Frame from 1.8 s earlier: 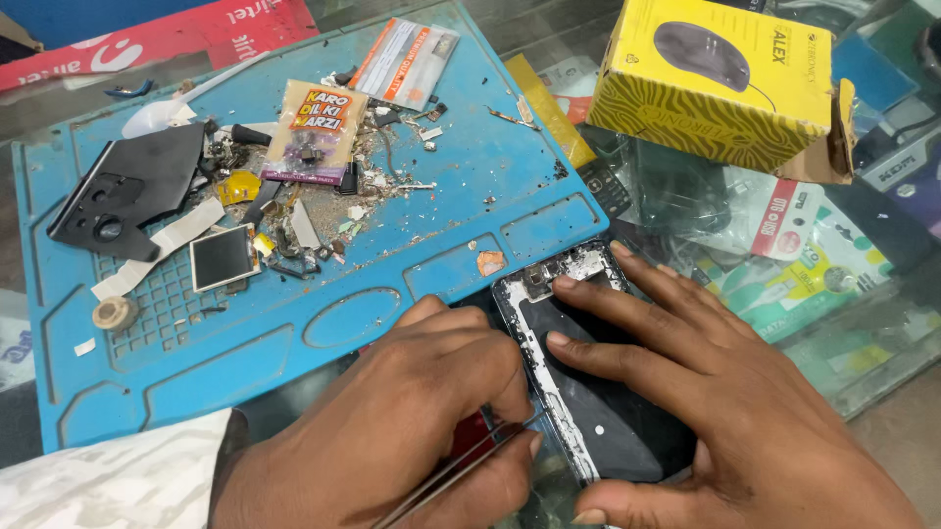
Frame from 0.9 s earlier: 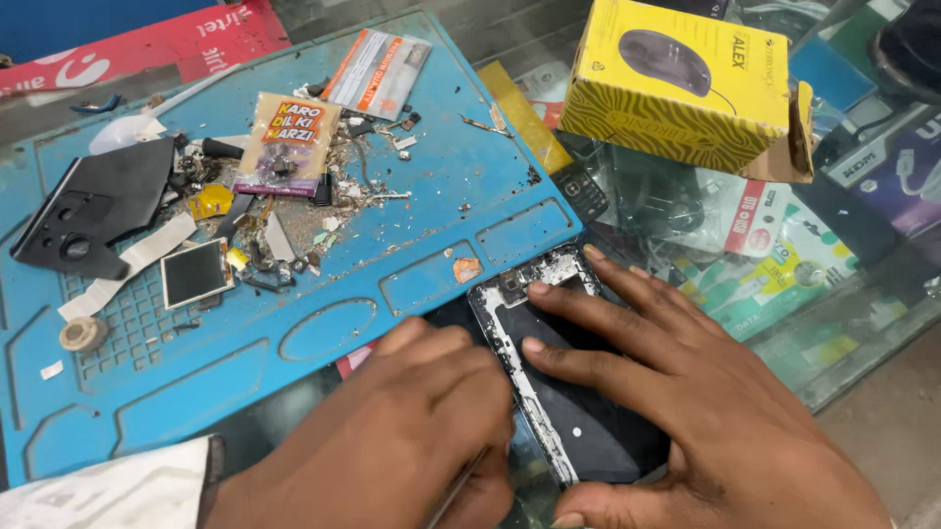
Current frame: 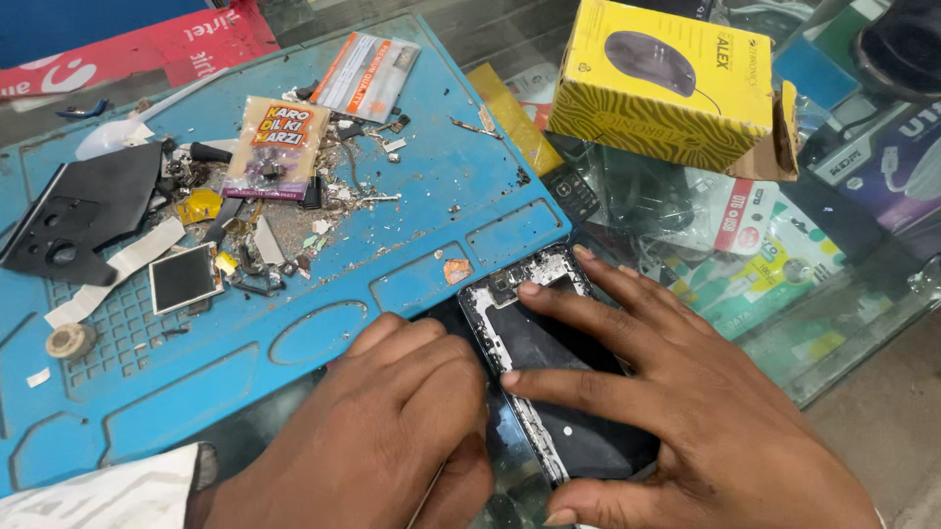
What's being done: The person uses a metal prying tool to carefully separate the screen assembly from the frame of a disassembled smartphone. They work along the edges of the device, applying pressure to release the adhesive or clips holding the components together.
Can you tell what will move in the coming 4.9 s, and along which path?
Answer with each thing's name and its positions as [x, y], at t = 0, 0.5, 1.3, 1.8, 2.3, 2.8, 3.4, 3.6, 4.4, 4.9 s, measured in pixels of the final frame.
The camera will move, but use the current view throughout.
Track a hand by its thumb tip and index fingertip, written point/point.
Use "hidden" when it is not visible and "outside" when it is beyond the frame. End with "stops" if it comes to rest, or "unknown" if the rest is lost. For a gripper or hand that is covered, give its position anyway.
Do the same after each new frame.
metal tweezers: [426, 495] [443, 473] [446, 478] [450, 482] [447, 486] [447, 487] [415, 479] [405, 484] [383, 501] [447, 517]
left hand: [463, 462]/[455, 431] [472, 445]/[454, 432] [493, 462]/[489, 434] [498, 463]/[491, 446] [495, 466]/[500, 442] [494, 463]/[507, 427] [472, 476]/[450, 463] [474, 475]/[445, 461] [494, 484]/[460, 466] [495, 494]/[480, 490]
right hand: [554, 522]/[518, 388] [561, 527]/[520, 428] outside/[531, 424] [558, 527]/[539, 422] [564, 521]/[557, 420] [584, 494]/[541, 380] [577, 527]/[536, 350] [578, 527]/[536, 346] outside/[532, 362] outside/[529, 363]

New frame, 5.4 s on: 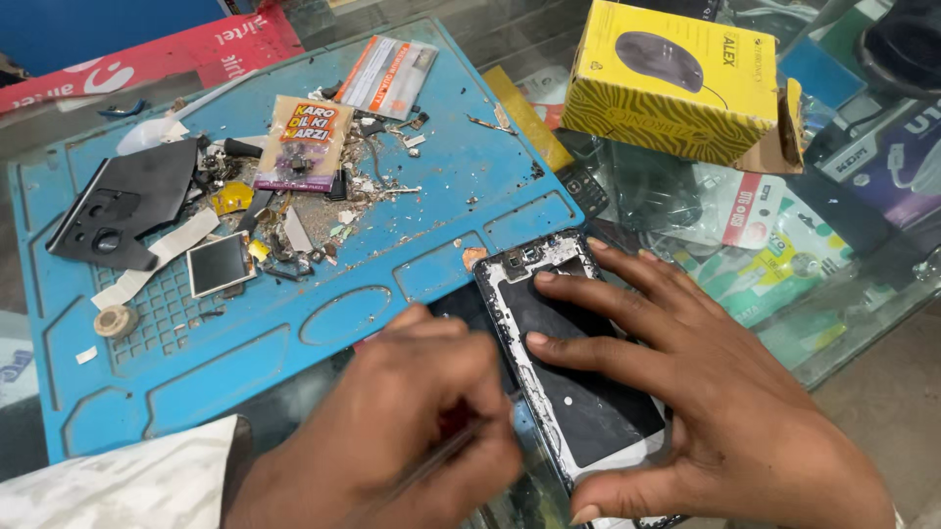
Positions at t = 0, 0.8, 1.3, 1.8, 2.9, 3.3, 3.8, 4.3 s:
metal tweezers: [434, 463] [437, 444] [463, 478] [425, 447] [454, 461] stops
left hand: [510, 454]/[472, 436] [500, 447]/[474, 434] [491, 471]/[472, 455] [486, 441]/[467, 424] [488, 446]/[479, 432] [488, 445]/[481, 434] [501, 447]/[491, 433] [495, 442]/[486, 428]
right hand: [576, 522]/[538, 350] [577, 526]/[535, 353] [578, 521]/[537, 351] [579, 522]/[538, 352] [580, 486]/[546, 359] [575, 482]/[547, 360] stops

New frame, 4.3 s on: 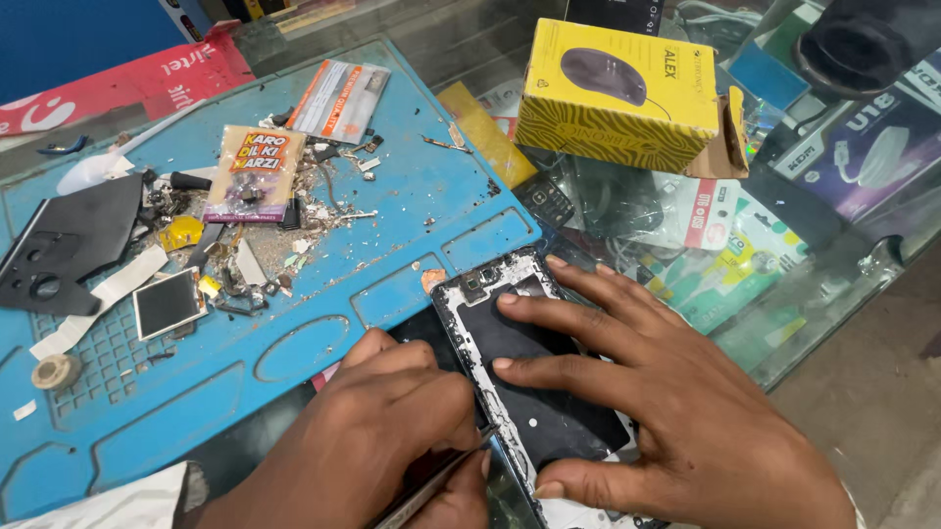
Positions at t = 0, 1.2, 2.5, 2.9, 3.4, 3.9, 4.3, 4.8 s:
metal tweezers: [423, 492] [433, 484] [423, 484] [422, 486] [411, 502] [403, 516] [401, 518] [413, 506]
left hand: [459, 470]/[447, 457] [458, 465]/[450, 458] [458, 461]/[440, 456] [455, 467]/[443, 456] [463, 471]/[451, 462] [469, 499]/[447, 487] [468, 498]/[448, 481] [458, 501]/[447, 480]
right hand: [539, 501]/[509, 381] [538, 495]/[508, 380] [540, 496]/[511, 382] [543, 496]/[513, 382] [543, 488]/[511, 382] [547, 475]/[513, 382] stops

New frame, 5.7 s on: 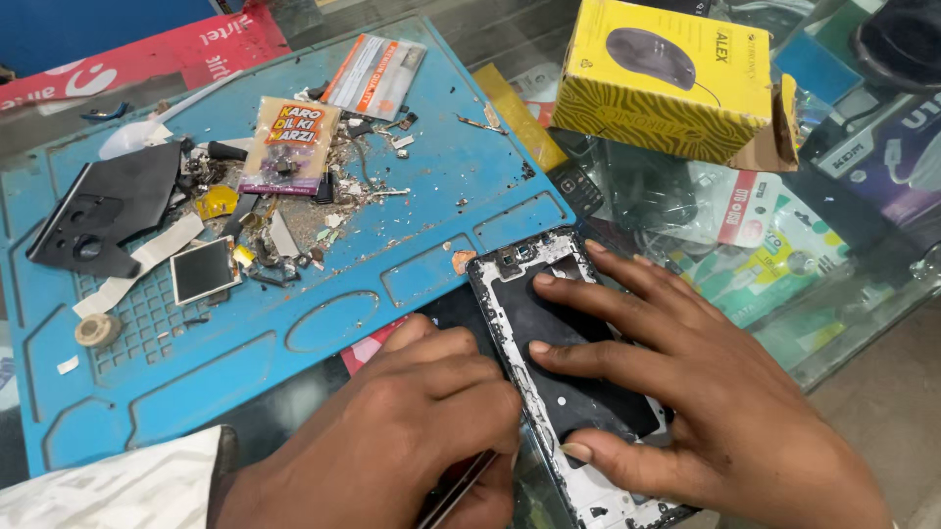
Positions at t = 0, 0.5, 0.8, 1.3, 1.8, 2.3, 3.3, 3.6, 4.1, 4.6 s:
metal tweezers: [456, 489] [451, 505] [455, 499] [443, 521] [453, 486] [440, 499] [434, 506] [441, 518] [428, 524] [432, 518]
left hand: [486, 506]/[476, 475] [495, 494]/[497, 464] [498, 498]/[491, 468] [498, 494]/[505, 456] [497, 482]/[507, 437] [484, 503]/[485, 469] [484, 492]/[504, 449] [492, 508]/[511, 465] [492, 487]/[490, 451] [496, 489]/[496, 448]

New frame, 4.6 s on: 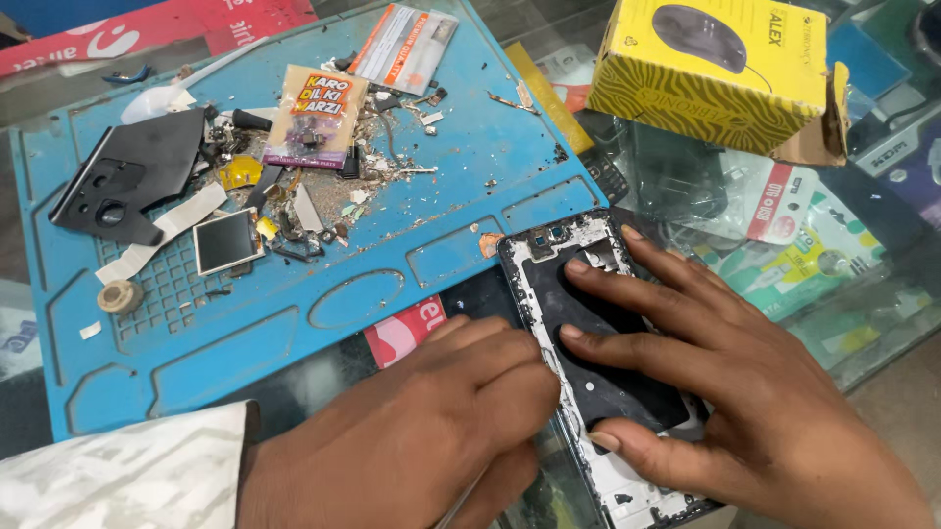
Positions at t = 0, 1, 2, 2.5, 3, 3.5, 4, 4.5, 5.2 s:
metal tweezers: [459, 503] [461, 493] [468, 500] [462, 487] [442, 461] [462, 458] [483, 477] [473, 470] [466, 485]
left hand: [523, 476]/[526, 435] [516, 486]/[500, 458] [510, 488]/[517, 457] [511, 492]/[505, 460] [505, 439]/[488, 416] [508, 448]/[512, 402] [520, 466]/[515, 443] [497, 466]/[492, 455] [505, 486]/[493, 469]

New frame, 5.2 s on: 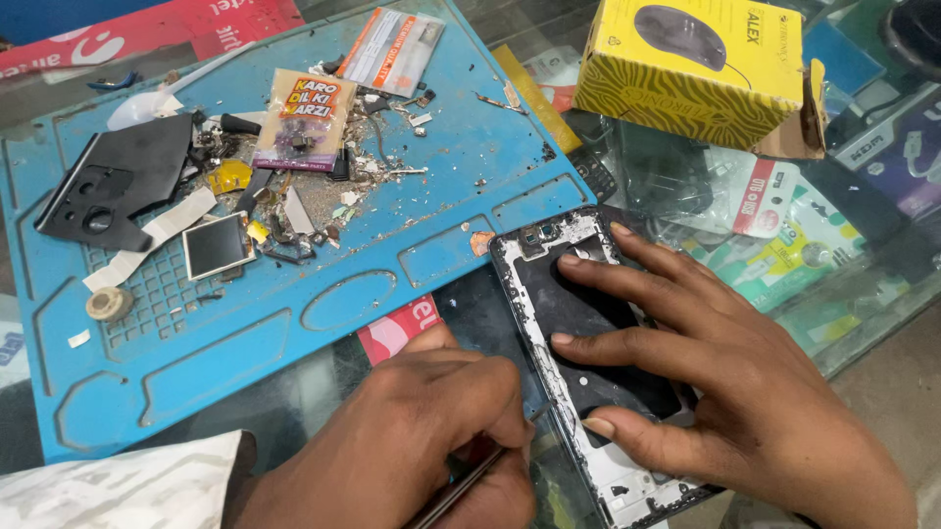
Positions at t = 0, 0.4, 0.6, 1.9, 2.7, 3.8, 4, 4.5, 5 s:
metal tweezers: [463, 483] [457, 483] [458, 482] [494, 494] [494, 494] [483, 487] [483, 487] [490, 494] [489, 493]
left hand: [503, 483]/[491, 466] [497, 473]/[487, 460] [495, 471]/[488, 454] [521, 520]/[502, 484] [533, 499]/[523, 467] [514, 502]/[499, 465] [514, 497]/[498, 465] [518, 506]/[493, 473] [524, 508]/[501, 469]
right hand: [600, 435]/[570, 352] [594, 434]/[569, 348] [595, 431]/[568, 349] [602, 421]/[570, 345] stops

